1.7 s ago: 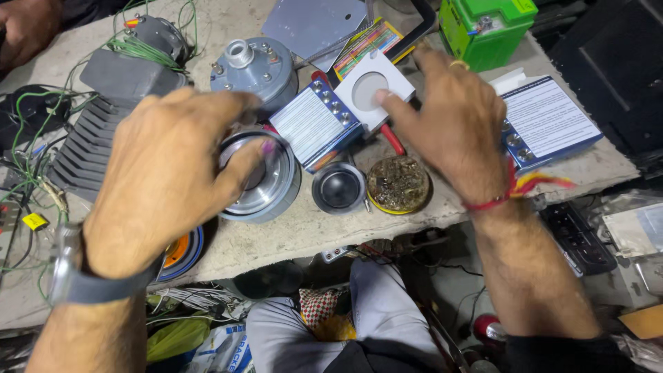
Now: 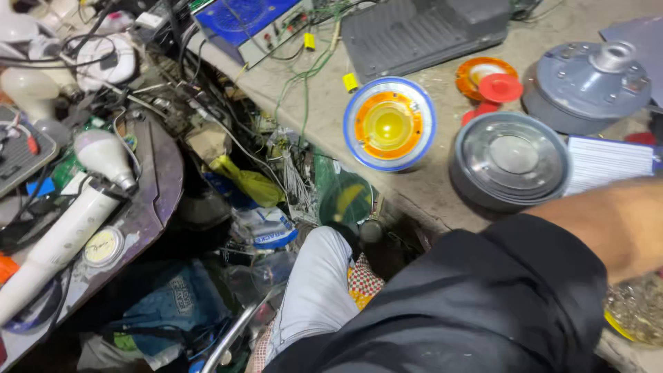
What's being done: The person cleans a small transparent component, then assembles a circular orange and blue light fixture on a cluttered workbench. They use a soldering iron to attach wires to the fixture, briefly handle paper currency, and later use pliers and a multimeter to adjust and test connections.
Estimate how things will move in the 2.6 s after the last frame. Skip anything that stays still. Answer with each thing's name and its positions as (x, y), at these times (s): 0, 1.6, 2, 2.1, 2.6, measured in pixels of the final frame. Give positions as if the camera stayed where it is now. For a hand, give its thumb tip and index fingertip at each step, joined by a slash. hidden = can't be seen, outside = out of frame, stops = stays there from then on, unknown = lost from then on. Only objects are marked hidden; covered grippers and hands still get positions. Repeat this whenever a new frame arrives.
grey multimeter with orange dial: hidden (444, 284) (444, 284) (444, 284) (433, 292)

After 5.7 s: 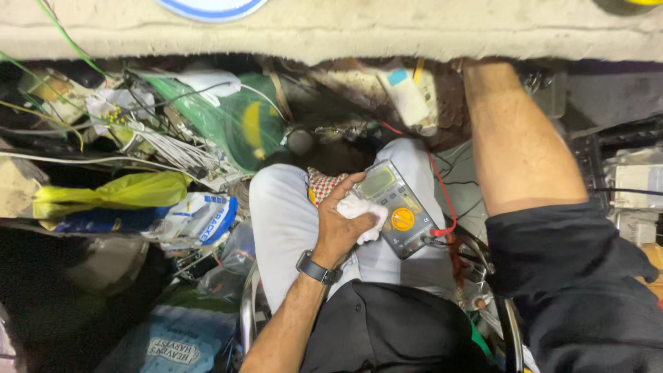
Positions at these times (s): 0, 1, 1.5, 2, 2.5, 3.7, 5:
grey multimeter with orange dial: (395, 208) (429, 122) (390, 107) hidden hidden hidden hidden
red-handled craft knife: hidden hidden (493, 189) (487, 176) (497, 39) outside outside
small white cloth: (362, 213) (393, 110) hidden hidden hidden hidden hidden
left hand: (377, 218)/(368, 177) (395, 107)/(388, 95) (398, 101)/(390, 94) (411, 51)/(407, 39) (253, 62)/(233, 43) outside outside
right hand: (447, 1)/(459, 6) (494, 87)/(487, 82) (482, 225)/(468, 198) (473, 179)/(461, 175) (451, 61)/(478, 26) (230, 3)/outside outside

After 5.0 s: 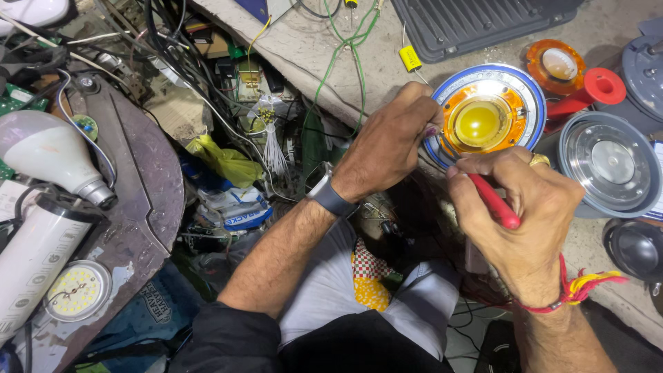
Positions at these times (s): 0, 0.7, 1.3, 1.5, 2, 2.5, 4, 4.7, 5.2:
red-handled craft knife: (481, 186) (501, 190) (495, 196) (489, 197) (507, 181) (523, 118) (482, 209) (465, 218) (469, 217)
left hand: (426, 128)/(435, 117) (413, 132)/(441, 117) (428, 130)/(437, 116) (426, 129)/(437, 117) (421, 131)/(434, 121) (424, 131)/(433, 125) (403, 63)/(399, 54) (429, 101)/(432, 94) (414, 115)/(413, 99)
right hand: (459, 178)/(467, 171) (473, 174)/(480, 170) (474, 174)/(487, 180) (469, 174)/(482, 180) (482, 167)/(489, 166) (493, 126)/(493, 124) (461, 192)/(473, 180) (452, 202)/(467, 195) (451, 209)/(466, 197)

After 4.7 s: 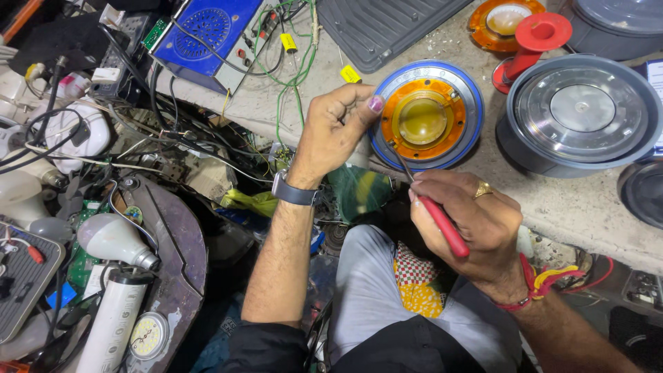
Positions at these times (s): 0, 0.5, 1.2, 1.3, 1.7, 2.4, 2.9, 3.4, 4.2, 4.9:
red-handled craft knife: (431, 209) (431, 208) (424, 223) (425, 221) (477, 204) (662, 183) (528, 80) (513, 63) (530, 71) (514, 74)
round orange and blue fixture: (425, 117) (425, 117) (425, 117) (425, 117) (414, 134) (423, 121) (434, 126) (444, 124) stops
left hand: (378, 104)/(385, 95) (367, 122)/(368, 106) (361, 128)/(362, 114) (363, 129)/(362, 115) (364, 130)/(366, 115) (460, 49)/(444, 64) (461, 53)/(472, 37) (493, 46)/(493, 47) (488, 53)/(495, 49) (486, 56)/(493, 57)
right hand: (415, 196)/(422, 187) (414, 204)/(418, 190) (400, 202)/(414, 196) (400, 202)/(418, 197) (435, 187)/(461, 182) (609, 184)/outside (490, 91)/(513, 60) (479, 83)/(495, 54) (495, 81)/(526, 72) (472, 85)/(495, 64)

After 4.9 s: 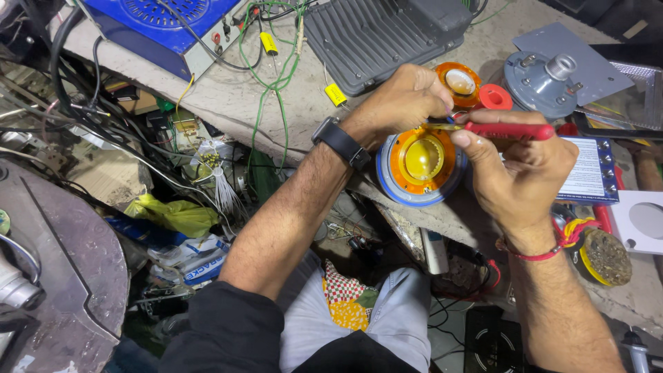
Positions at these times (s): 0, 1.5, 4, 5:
red-handled craft knife: (492, 130) (494, 106) (470, 69) (485, 71)
grey soldering iron: (638, 353) hidden hidden (545, 116)
left hand: (442, 109)/(446, 110) (449, 94)/(457, 108) (433, 102)/(439, 104) (440, 104)/(447, 102)
right hand: (459, 131)/(478, 119) (465, 113)/(484, 103) unknown

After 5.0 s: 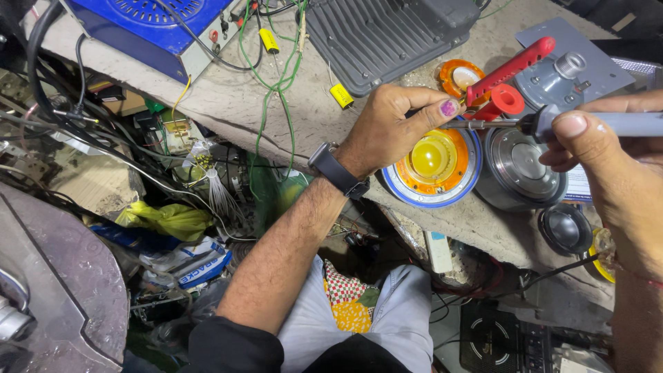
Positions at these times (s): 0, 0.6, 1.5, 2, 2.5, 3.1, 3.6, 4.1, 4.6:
grey soldering iron: (565, 124) (561, 122) (569, 125) (557, 120) (554, 139) (557, 144) (565, 135) (559, 133) (602, 173)
right hand: (565, 121)/(560, 132) (564, 127)/(566, 123) (582, 127)/(582, 122) (560, 124)/(573, 108) (545, 143)/(550, 143) (546, 154)/(544, 141) (555, 134)/(567, 130) (533, 128)/(549, 128) (621, 183)/(610, 172)

